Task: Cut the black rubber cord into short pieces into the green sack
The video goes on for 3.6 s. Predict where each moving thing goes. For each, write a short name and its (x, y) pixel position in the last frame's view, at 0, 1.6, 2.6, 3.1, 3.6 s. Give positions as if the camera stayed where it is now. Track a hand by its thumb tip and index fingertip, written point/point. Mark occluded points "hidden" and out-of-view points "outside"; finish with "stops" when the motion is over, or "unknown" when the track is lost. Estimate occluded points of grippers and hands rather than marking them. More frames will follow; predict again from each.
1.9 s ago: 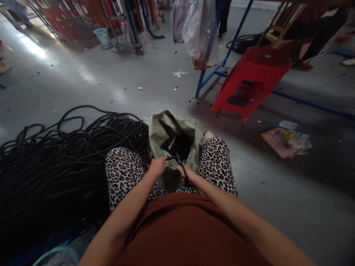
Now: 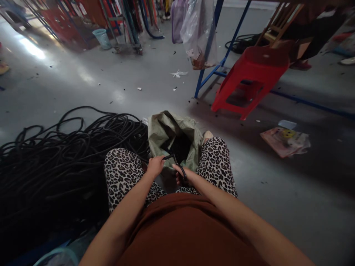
right hand: (173, 165)/(175, 174) (174, 170)/(175, 173) (175, 171)/(176, 174) (176, 173)/(176, 174) (175, 170)/(176, 172)

